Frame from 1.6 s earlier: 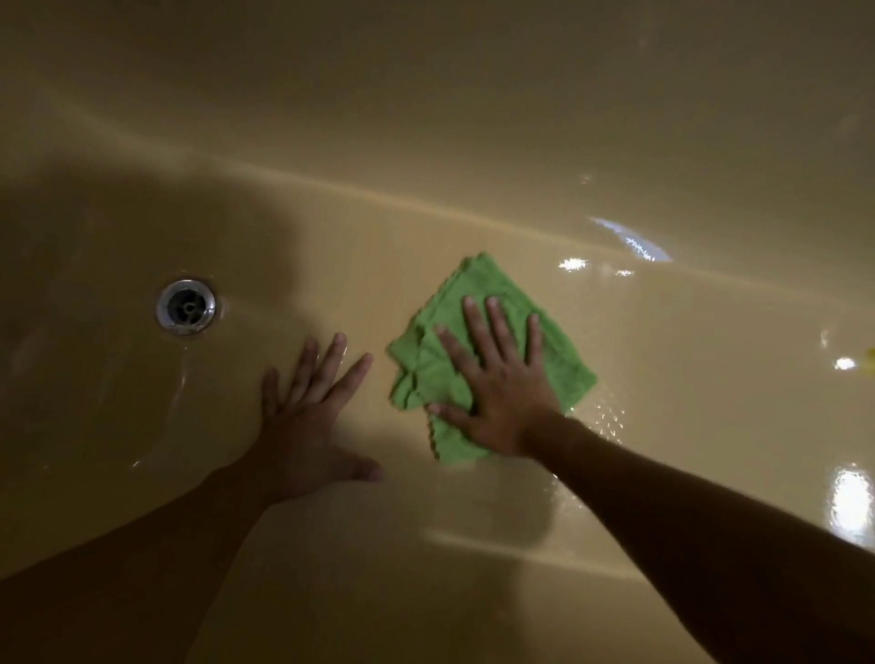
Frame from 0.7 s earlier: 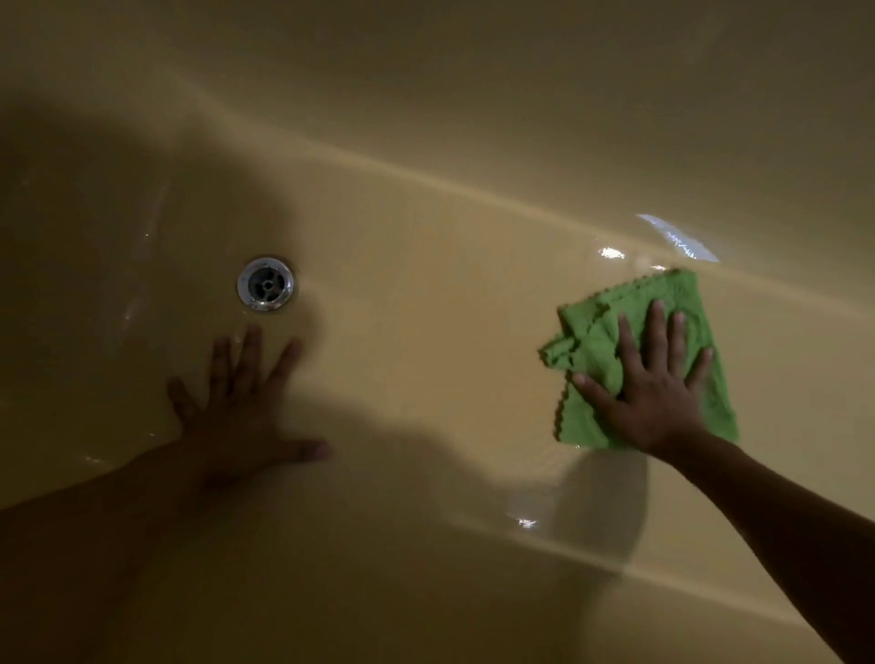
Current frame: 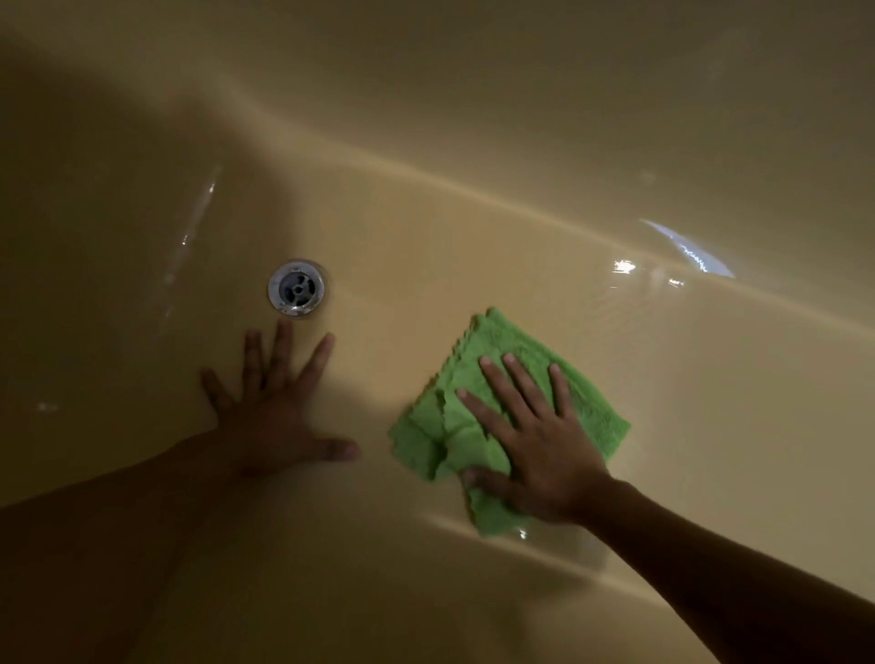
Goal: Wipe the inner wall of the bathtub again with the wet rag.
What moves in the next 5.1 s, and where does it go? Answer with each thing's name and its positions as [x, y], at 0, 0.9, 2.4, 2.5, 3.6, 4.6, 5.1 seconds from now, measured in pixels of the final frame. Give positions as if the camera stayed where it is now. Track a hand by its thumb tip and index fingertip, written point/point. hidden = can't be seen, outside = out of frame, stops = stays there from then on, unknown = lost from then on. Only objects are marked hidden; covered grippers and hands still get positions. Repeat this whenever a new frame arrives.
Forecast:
green cleaning rag: [506, 418] [517, 253] [552, 286] [530, 247] [232, 331] [459, 656] hidden
left hand: [364, 460]/[329, 337] [363, 438]/[331, 324] [274, 438]/[250, 321] [275, 437]/[250, 319] [103, 357]/[128, 244] [194, 608]/[181, 573] unknown
right hand: [467, 467]/[466, 387] [451, 277]/[493, 210] [493, 300]/[544, 244] [469, 264]/[525, 207] [173, 378]/[179, 305] [424, 659]/[427, 637] unknown

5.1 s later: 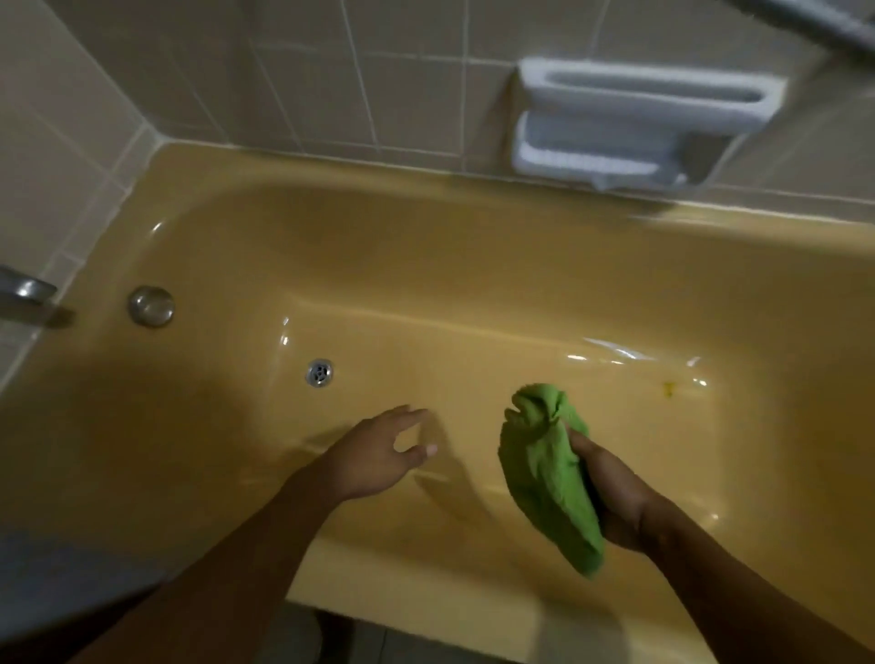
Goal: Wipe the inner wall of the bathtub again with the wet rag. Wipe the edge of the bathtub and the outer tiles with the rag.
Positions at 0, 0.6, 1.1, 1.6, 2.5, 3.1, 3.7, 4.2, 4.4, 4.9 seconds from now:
green cleaning rag: [550, 472] outside hidden hidden outside outside outside outside outside outside
left hand: [431, 447]/[426, 409] outside outside outside outside outside outside outside outside outside
right hand: [565, 423]/[530, 448] outside unknown

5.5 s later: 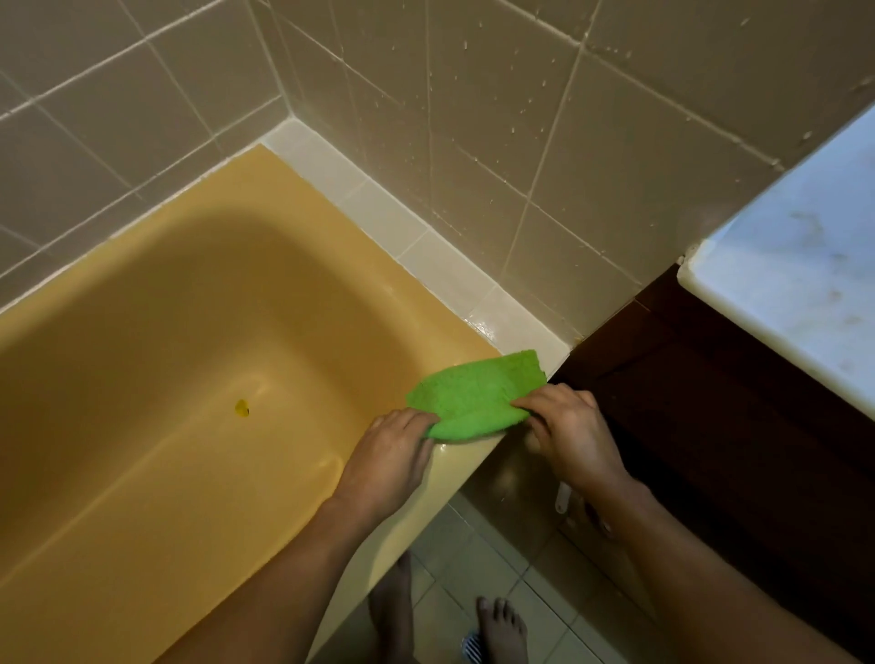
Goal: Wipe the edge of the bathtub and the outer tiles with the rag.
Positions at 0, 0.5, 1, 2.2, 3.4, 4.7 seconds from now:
green cleaning rag: [476, 396] [472, 380] [498, 381] [494, 342] [431, 274] [293, 157]
left hand: [429, 443]/[435, 420] [427, 382]/[419, 365] [417, 366]/[410, 338] [394, 251]/[375, 212] [334, 205]/[326, 176] [210, 238]/[217, 189]
right hand: [531, 426]/[515, 404] [529, 363]/[513, 339] [476, 381]/[507, 341] [450, 345]/[498, 313] [395, 288]/[436, 250] [263, 171]/[283, 132]

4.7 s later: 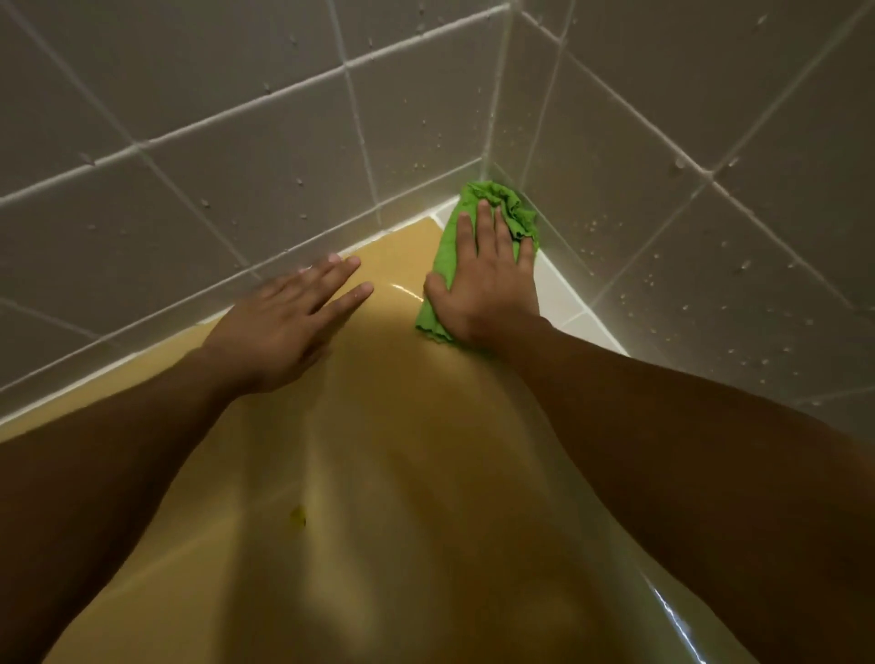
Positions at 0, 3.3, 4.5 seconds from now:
green cleaning rag: [479, 253] [355, 288] [255, 340]
left hand: [330, 341]/[360, 281] [30, 464]/[83, 427] outside
right hand: [433, 269]/[470, 212] [323, 283]/[368, 238] [232, 349]/[259, 292]

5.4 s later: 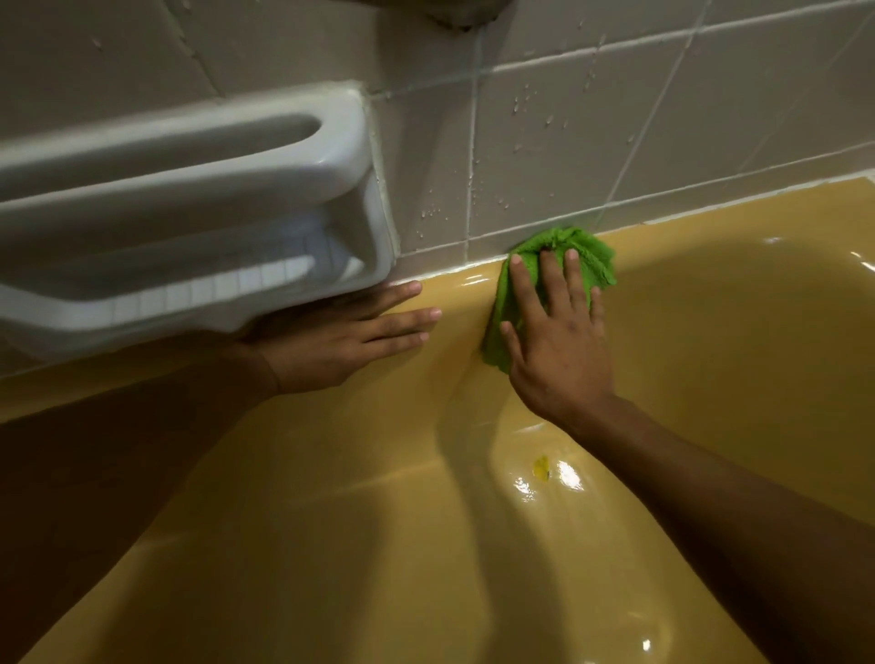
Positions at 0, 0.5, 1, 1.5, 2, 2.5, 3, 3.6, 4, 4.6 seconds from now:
green cleaning rag: [544, 288] [505, 299] [545, 292] [442, 312] [338, 339] [350, 341] [310, 349] [153, 386] [105, 396] [118, 418]
left hand: [358, 321]/[424, 322] [298, 355]/[362, 345] [299, 359]/[363, 351] [267, 363]/[325, 357] [170, 396]/[229, 384] [98, 417]/[165, 401] [61, 426]/[131, 408] [2, 435]/[78, 409] outside/[54, 418] outside/[55, 423]
right hand: [510, 319]/[526, 255] [506, 336]/[502, 266] [520, 302]/[552, 243] [418, 328]/[435, 273] [318, 367]/[323, 306] [328, 360]/[359, 294] [290, 368]/[315, 296] [152, 439]/[113, 357] [122, 439]/[52, 371] [146, 427]/[119, 376]

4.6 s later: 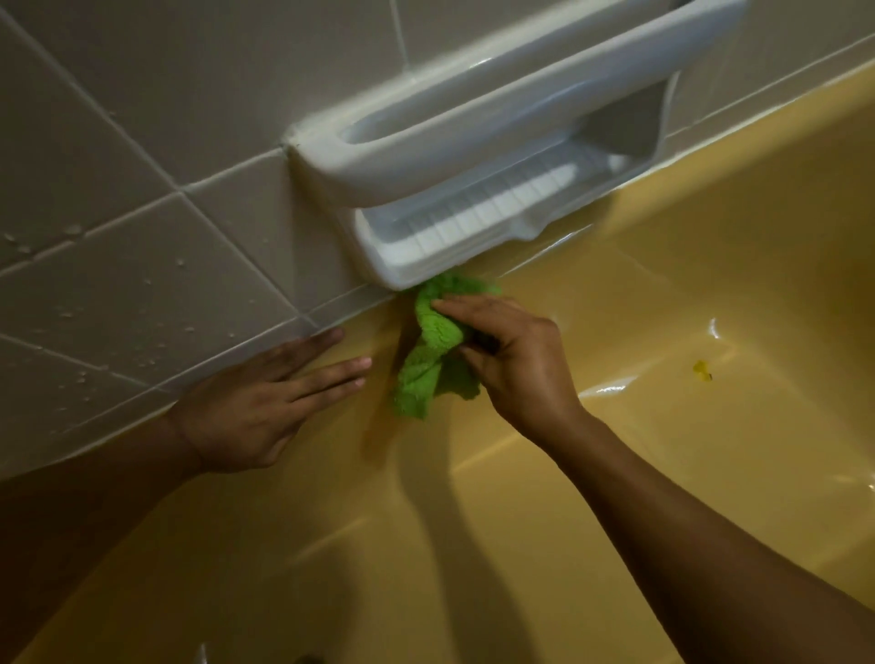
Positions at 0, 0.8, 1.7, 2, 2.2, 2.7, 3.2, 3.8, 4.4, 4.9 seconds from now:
green cleaning rag: [442, 342] [605, 100] [617, 106] [627, 95] [628, 89] [424, 189] [525, 142] [590, 119] [456, 163] [539, 121]
left hand: [302, 410]/[361, 371] [334, 403]/[395, 336] [319, 286]/[335, 220] [440, 26]/outside unknown
right hand: [460, 349]/[442, 300] [672, 90]/outside [620, 121]/[604, 16] [633, 101]/[598, 31] [626, 106]/[597, 21] [405, 205]/[368, 121] [523, 130]/[490, 73] [566, 136]/[540, 23] [460, 171]/[419, 92] [556, 123]/[554, 44]

